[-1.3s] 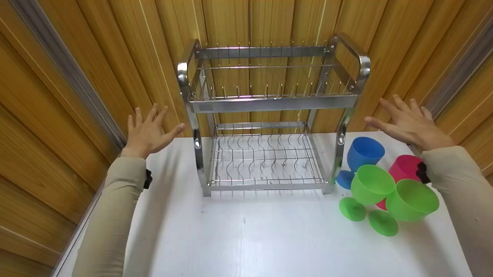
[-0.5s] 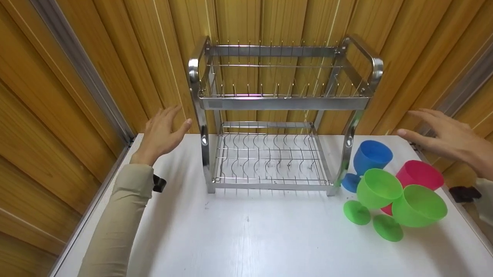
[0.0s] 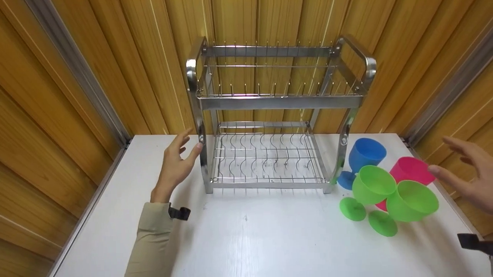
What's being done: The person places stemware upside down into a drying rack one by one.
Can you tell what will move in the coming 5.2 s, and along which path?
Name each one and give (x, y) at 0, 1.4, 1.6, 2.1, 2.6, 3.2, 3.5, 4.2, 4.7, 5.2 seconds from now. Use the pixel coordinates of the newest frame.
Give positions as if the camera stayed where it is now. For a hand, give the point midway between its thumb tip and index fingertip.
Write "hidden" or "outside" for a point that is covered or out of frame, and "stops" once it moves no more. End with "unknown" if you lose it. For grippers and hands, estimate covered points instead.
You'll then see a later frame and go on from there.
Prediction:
green plastic goblet: (406, 206) (406, 206) (406, 206) (407, 208) (424, 204) (435, 175) (397, 168) (317, 168) (294, 174) (285, 180)
left hand: (200, 139) (212, 163) (212, 163) (211, 163) (211, 163) (211, 163) (211, 163) (226, 160) (257, 173) (266, 181)
right hand: (444, 154) (400, 218) (396, 219) (393, 219) (408, 214) (416, 187) (386, 183) (331, 179) (316, 182) (306, 184)

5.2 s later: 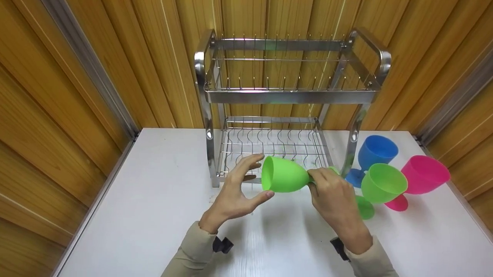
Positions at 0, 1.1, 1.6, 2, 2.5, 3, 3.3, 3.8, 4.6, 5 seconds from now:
green plastic goblet: (292, 176) (288, 181) (281, 168) (281, 165) (292, 173) (292, 173) (293, 169) (297, 155) (305, 142) (309, 139)
left hand: (273, 176) (272, 182) (262, 170) (261, 168) (271, 175) (272, 176) (265, 171) (234, 153) (212, 148) (216, 151)
right hand: (313, 180) (307, 182) (293, 184) (300, 176) (320, 167) (323, 167) (321, 160) (317, 143) (314, 128) (319, 125)

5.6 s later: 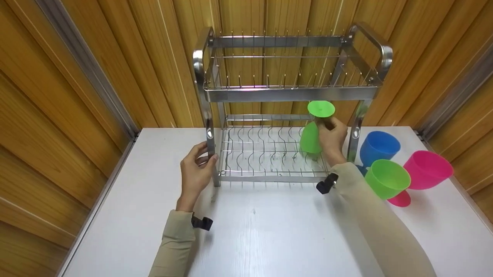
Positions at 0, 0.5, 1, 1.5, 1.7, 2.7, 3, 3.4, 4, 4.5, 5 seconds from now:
right hand: (322, 120) (323, 120) (327, 121) (317, 139) (316, 149) (367, 205) (386, 214) (386, 203) (376, 196) (373, 196) (378, 192)

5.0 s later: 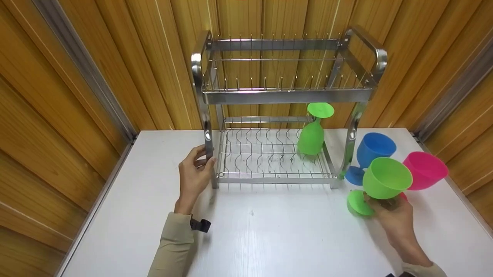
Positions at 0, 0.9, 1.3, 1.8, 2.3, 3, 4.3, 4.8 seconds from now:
green plastic goblet: (381, 184) (363, 175) (344, 174) (324, 175) (302, 181) (293, 181) (290, 169) (295, 173)
left hand: (217, 155) (219, 151) (248, 163) (271, 177) (279, 184) (276, 183) (269, 174) (273, 178)
right hand: (375, 192) (377, 185) (365, 180) (343, 179) (323, 181) (315, 181) (313, 169) (320, 167)

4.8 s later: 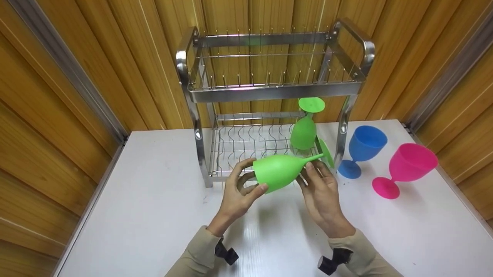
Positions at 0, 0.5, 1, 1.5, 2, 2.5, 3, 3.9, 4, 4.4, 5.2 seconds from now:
green plastic goblet: (287, 169) (288, 171) (290, 168) (285, 156) (282, 148) (279, 137) (277, 131) stops
left hand: (265, 175) (267, 176) (258, 171) (217, 152) (204, 150) (206, 153) stops
right hand: (312, 162) (315, 163) (317, 161) (306, 147) (298, 135) (289, 123) (286, 116) (284, 118) (284, 117) (283, 118) (282, 123)

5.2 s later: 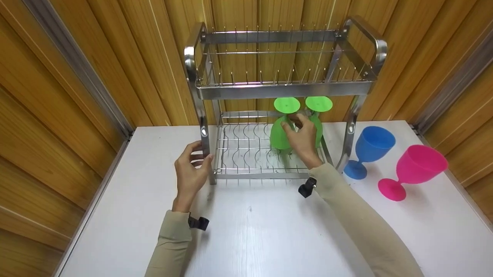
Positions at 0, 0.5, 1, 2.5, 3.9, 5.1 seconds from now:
pink plastic goblet: (415, 169) (415, 169) (415, 169) (415, 169) hidden (437, 159)
right hand: (289, 122) (295, 134) (318, 167) (412, 186) unknown

